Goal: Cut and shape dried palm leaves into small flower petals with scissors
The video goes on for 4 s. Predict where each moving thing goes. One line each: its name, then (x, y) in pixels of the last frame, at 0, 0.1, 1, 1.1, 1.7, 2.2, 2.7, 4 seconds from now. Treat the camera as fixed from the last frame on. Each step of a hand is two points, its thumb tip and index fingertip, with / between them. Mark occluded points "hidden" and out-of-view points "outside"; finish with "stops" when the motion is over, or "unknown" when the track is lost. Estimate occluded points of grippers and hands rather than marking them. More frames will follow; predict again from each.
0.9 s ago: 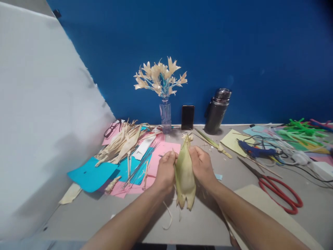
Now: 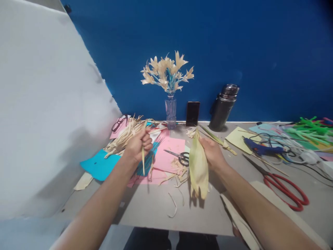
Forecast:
broad pale dried leaf: (198, 167) (197, 167) (191, 178) (192, 175) (186, 178) (193, 179) (195, 180) (194, 171)
left hand: (148, 130)/(149, 132) (164, 140)/(162, 135) (187, 138)/(188, 146) (186, 138)/(188, 145) (184, 147)/(183, 151) (187, 150)/(187, 151) (187, 151)/(190, 150) (190, 155)/(189, 160)
right hand: (198, 137)/(196, 144) (197, 137)/(196, 147) (191, 144)/(193, 155) (192, 143)/(195, 154) (182, 153)/(186, 158) (185, 147)/(188, 156) (185, 148)/(188, 156) (194, 142)/(196, 153)

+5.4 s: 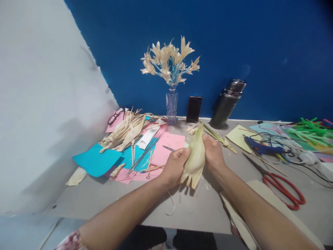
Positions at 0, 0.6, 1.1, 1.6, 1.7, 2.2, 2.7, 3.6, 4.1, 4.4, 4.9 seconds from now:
broad pale dried leaf: (195, 158) (191, 149) (190, 139) (188, 158) (188, 166) (187, 173) (206, 152) (191, 152) (192, 149) (193, 151) (190, 144)
left hand: (192, 148)/(194, 157) (189, 148)/(188, 150) (190, 148)/(186, 149) (191, 154)/(191, 150) (189, 148)/(186, 150) (191, 152)/(189, 153) unknown
right hand: (203, 134)/(199, 141) (190, 143)/(188, 144) (187, 149)/(187, 141) (191, 145)/(192, 148) (190, 148)/(193, 153) (191, 153)/(197, 158) (206, 136)/(211, 142) (195, 137)/(197, 148) (198, 138)/(200, 144) (197, 139)/(200, 146) (191, 143)/(190, 146)

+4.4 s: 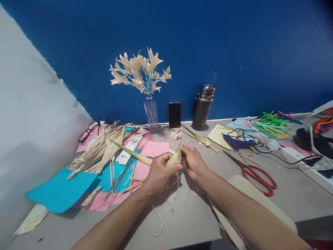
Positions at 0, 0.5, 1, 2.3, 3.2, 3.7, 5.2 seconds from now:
broad pale dried leaf: (175, 160) (172, 152) (163, 159) (163, 163) (130, 165) (132, 168) (129, 196)
small black scissors: (146, 159) (146, 159) (146, 159) (146, 159) (167, 156) (167, 163) (170, 165)
left hand: (182, 166)/(178, 165) (177, 159)/(172, 160) (174, 167)/(166, 164) (169, 153)/(165, 159) (143, 155)/(140, 157) (149, 157)/(147, 161) (154, 157)/(156, 160)
right hand: (178, 147)/(182, 153) (171, 152)/(172, 155) (170, 161)/(172, 160) (176, 145)/(176, 153) (173, 162)/(174, 163) (168, 174)/(174, 169) (177, 168)/(182, 169)

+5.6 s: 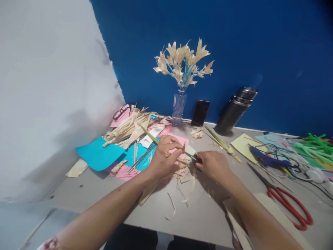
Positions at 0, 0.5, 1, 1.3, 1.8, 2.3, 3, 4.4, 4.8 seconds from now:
small leaf petal piece: (183, 148) (187, 152) (187, 156) (186, 155) (189, 155) (184, 150) (183, 150) (196, 166) (191, 155)
small black scissors: (191, 158) (197, 150) (201, 148) (203, 147) (204, 147) (202, 147) (194, 152) (186, 154) (192, 156)
left hand: (182, 149)/(184, 153) (191, 156)/(184, 159) (191, 159)/(185, 160) (192, 161)/(187, 160) (190, 158)/(185, 159) (181, 151)/(178, 152) (182, 149)/(177, 155) (193, 162)/(191, 169) (188, 154)/(188, 158)
right hand: (198, 161)/(202, 163) (186, 163)/(189, 157) (190, 158)/(192, 158) (190, 156)/(193, 156) (191, 154)/(194, 153) (191, 155)/(196, 158) (198, 159)/(201, 158) (190, 167)/(193, 164) (198, 164)/(197, 162)

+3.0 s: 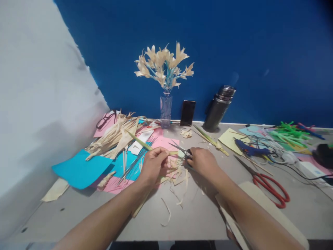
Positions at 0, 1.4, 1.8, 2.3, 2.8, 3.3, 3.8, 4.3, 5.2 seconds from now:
small leaf petal piece: (173, 153) (187, 166) (182, 156) (180, 164) (178, 163) (182, 161) (183, 165) (195, 163) (228, 150)
small black scissors: (185, 152) (173, 157) (180, 158) (175, 154) (175, 154) (183, 158) stops
blue glue gun: (250, 149) (250, 149) (250, 149) (250, 149) (250, 149) (250, 149) (248, 146) (279, 137) (256, 134)
left hand: (172, 151)/(168, 158) (184, 164)/(183, 170) (179, 156)/(179, 160) (181, 160)/(180, 166) (182, 164)/(180, 167) (182, 162)/(176, 165) (182, 164)/(177, 167) (196, 161)/(192, 165) (225, 145)/(226, 146)
right hand: (189, 159)/(193, 157) (182, 169)/(185, 164) (190, 164)/(189, 162) (183, 161)/(182, 163) (183, 160)/(181, 163) (224, 143)/(222, 144) (260, 152)/(254, 147) (276, 140)/(271, 141) (255, 136)/(255, 142)

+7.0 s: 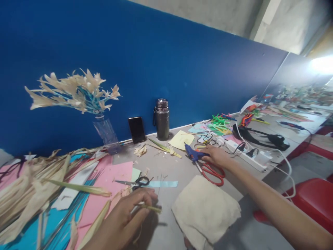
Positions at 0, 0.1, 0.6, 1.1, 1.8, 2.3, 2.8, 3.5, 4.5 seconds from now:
small leaf petal piece: (152, 208) (152, 207) (154, 214) (96, 179) (105, 182) (121, 189) (120, 187) stops
clear tape roll: hidden hidden hidden (190, 136) (103, 166) stops
left hand: (148, 206)/(151, 209) (148, 207)/(151, 211) (151, 213)/(153, 218) (97, 183)/(92, 187) (108, 180)/(103, 186) (122, 186)/(117, 192) (119, 182)/(118, 189) (117, 181)/(118, 189) (116, 186)/(115, 194)
right hand: (203, 156)/(198, 153) (204, 158)/(199, 153) (195, 148)/(197, 148) (196, 130)/(201, 136) (126, 168)/(114, 166) (126, 188)/(125, 193) (118, 185)/(123, 191) (117, 185)/(122, 194) (120, 184)/(123, 192)

